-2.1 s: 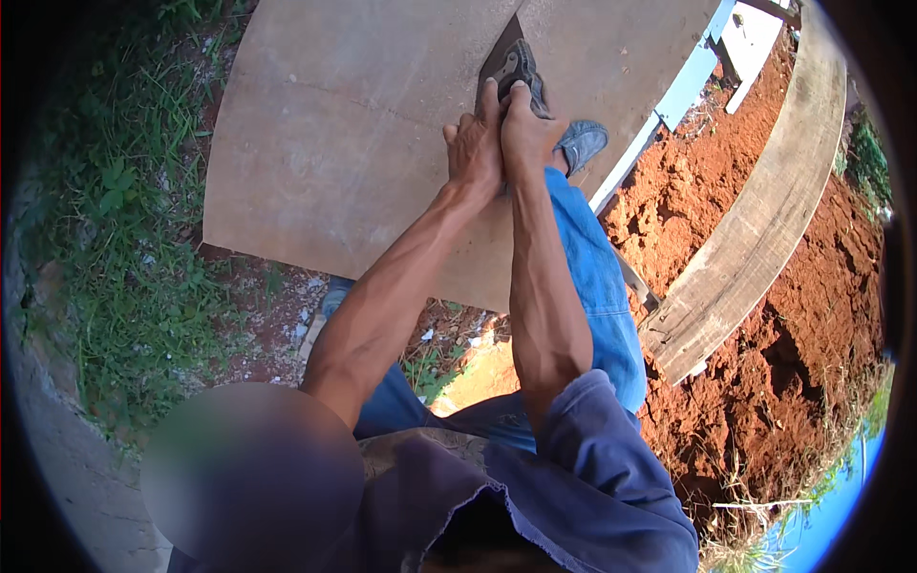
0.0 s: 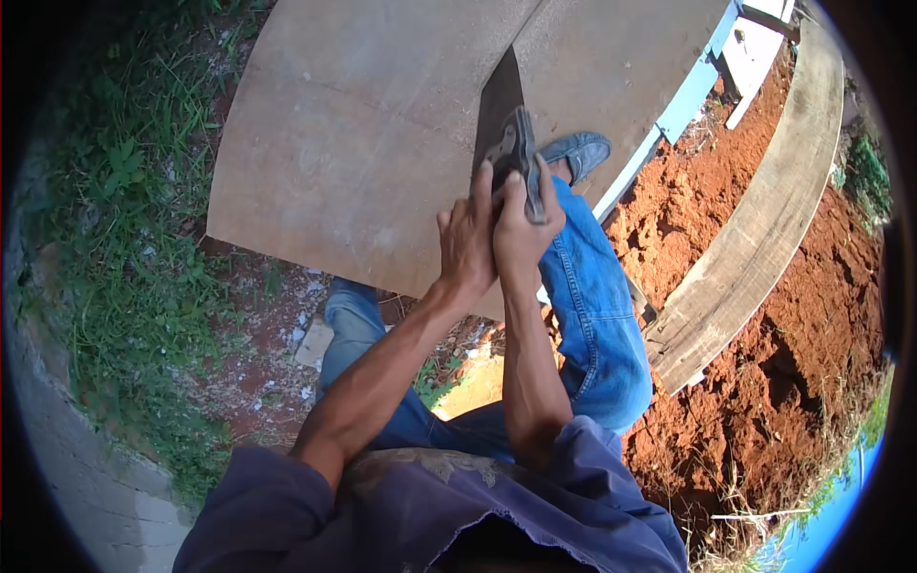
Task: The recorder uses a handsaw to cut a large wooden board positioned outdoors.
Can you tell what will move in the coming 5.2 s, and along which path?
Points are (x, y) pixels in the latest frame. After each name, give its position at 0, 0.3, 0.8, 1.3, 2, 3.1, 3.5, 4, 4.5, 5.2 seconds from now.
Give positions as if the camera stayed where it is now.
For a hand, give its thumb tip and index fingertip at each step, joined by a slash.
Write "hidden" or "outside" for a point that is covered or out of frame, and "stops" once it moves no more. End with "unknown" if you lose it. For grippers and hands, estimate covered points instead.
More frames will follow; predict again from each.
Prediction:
handsaw with black handle: (506, 122) (533, 90) (527, 109) (529, 141) (519, 99) (500, 151) (529, 89) (516, 80) (515, 100) (501, 203)
left hand: (533, 224)/(513, 166) (531, 186)/(507, 126) (530, 236)/(502, 171) (525, 245)/(501, 182) (521, 196)/(493, 130) (493, 272)/(474, 216) (518, 182)/(492, 122) (515, 167)/(488, 107) (515, 199)/(487, 135) (457, 353)/(446, 283)
right hand: (547, 186)/(554, 167) (545, 137)/(550, 123) (536, 190)/(553, 166) (535, 204)/(552, 176) (526, 144)/(529, 131) (498, 241)/(522, 212) (526, 137)/(537, 121) (523, 121)/(534, 107) (519, 149)/(528, 131) (484, 299)/(517, 265)

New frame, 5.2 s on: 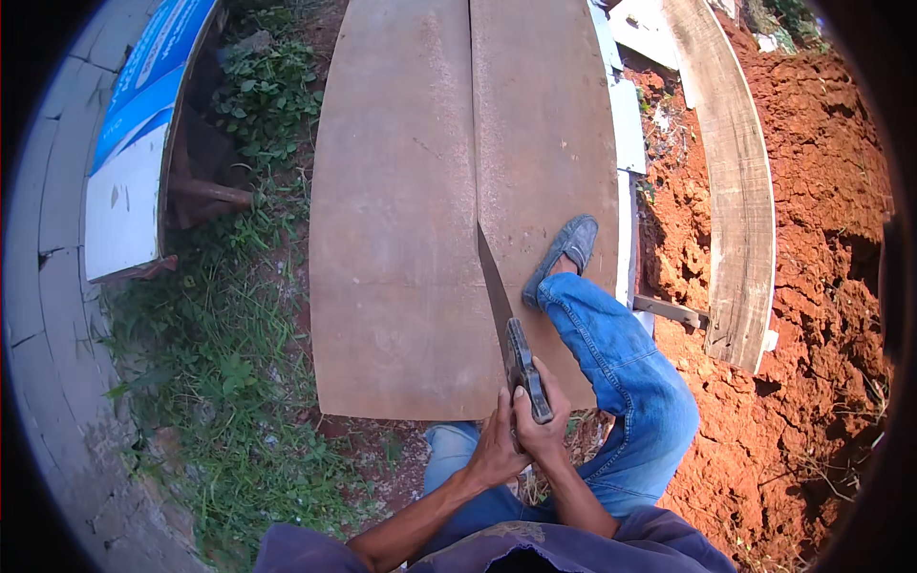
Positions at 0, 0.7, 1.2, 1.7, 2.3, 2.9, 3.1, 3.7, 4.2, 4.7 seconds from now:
handsaw with black handle: (509, 327) (516, 322) (500, 328) (495, 334) (510, 346) (515, 344) (504, 345) (490, 254) (494, 279) (499, 284)
large brown plywood board: (461, 201) (456, 172) (451, 180) (451, 210) (465, 229) (468, 196) (460, 190) (467, 220) (468, 239) (474, 245)
left hand: (535, 445)/(496, 394) (380, 373)/(389, 378) (357, 370)/(365, 370) (357, 370)/(363, 380) (365, 374)/(376, 377) (384, 373)/(380, 374) (378, 371)/(376, 373) (388, 383)/(383, 393) stops
right hand: (523, 392)/(537, 361) (536, 372)/(551, 345) (508, 370)/(524, 348) (509, 368)/(524, 350) (505, 391)/(526, 368) (507, 393)/(528, 365) (502, 396)/(522, 369) (502, 281)/(509, 288) (512, 321)/(517, 325) (515, 331)/(517, 331)

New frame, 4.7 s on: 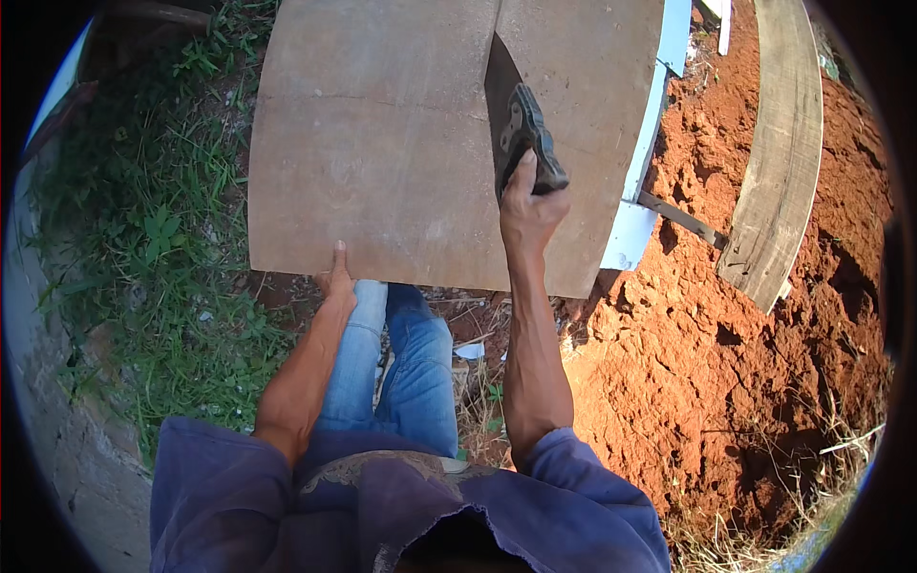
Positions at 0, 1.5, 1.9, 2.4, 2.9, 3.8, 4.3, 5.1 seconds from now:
handsaw with black handle: (513, 109) (515, 120) (519, 142) (602, 158) (485, 210) (575, 211) (521, 205) (478, 202)
large brown plywood board: (458, 86) (447, 91) (455, 88) (458, 82) (461, 86) (458, 88) (503, 46) (479, 79)
left hand: (339, 247)/(328, 260) (340, 267)/(331, 280) (338, 259)/(334, 270) (350, 262)/(338, 275) (350, 256)/(345, 267) (348, 243)/(344, 254) (371, 222)/(357, 236) (360, 238)/(349, 247)
right hand: (527, 170)/(524, 174) (546, 189)/(546, 201) (521, 233)/(527, 222) (688, 305)/(679, 273) (468, 368)/(469, 350) (618, 359)/(601, 320) unknown

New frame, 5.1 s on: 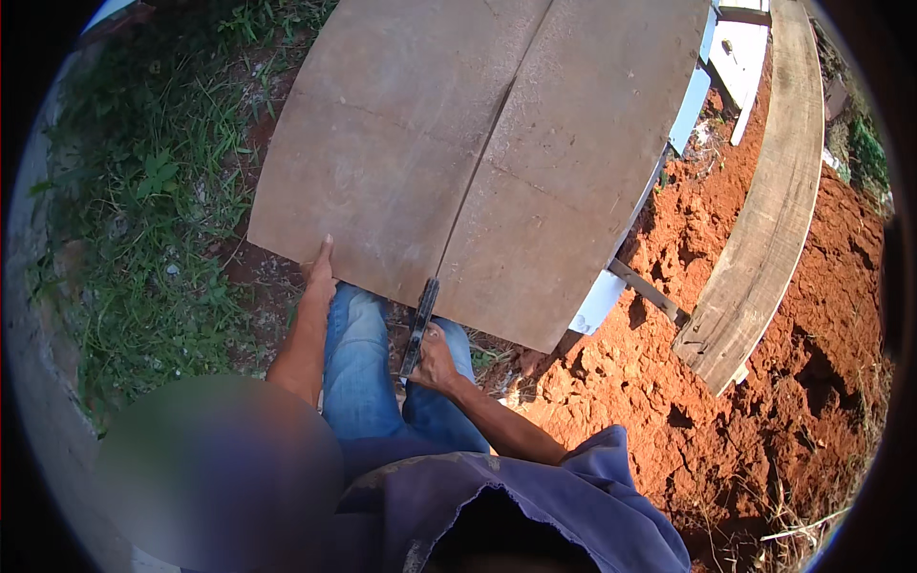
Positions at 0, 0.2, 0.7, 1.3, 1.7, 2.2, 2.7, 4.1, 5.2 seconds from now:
handsaw with black handle: (451, 236) (513, 264) outside (491, 252) (614, 65) (599, 59) stops
large brown plywood board: (487, 122) (472, 107) (482, 112) (485, 113) (481, 129) (460, 128) (457, 116) (449, 111) (456, 91)
left hand: (333, 242)/(321, 249) (320, 240)/(312, 253) (330, 235)/(318, 254) (321, 244)/(322, 257) (320, 245)/(324, 245) (317, 268)/(318, 272) (296, 287)/(300, 295) (269, 299)/(275, 312) (265, 201)/(267, 222)
right hand: (398, 364)/(400, 352) (489, 389)/(500, 373) unknown

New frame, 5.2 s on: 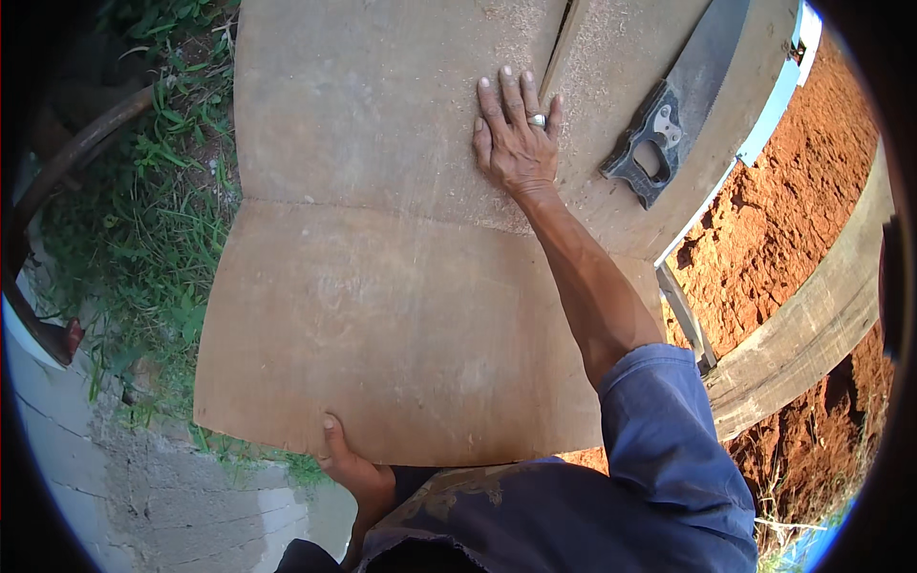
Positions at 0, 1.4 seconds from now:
large brown plywood board: (466, 165) (492, 99)
left hand: (324, 417)/(326, 398) (335, 296)/(348, 283)
right hand: (480, 117)/(483, 76) (612, 267)/(630, 265)

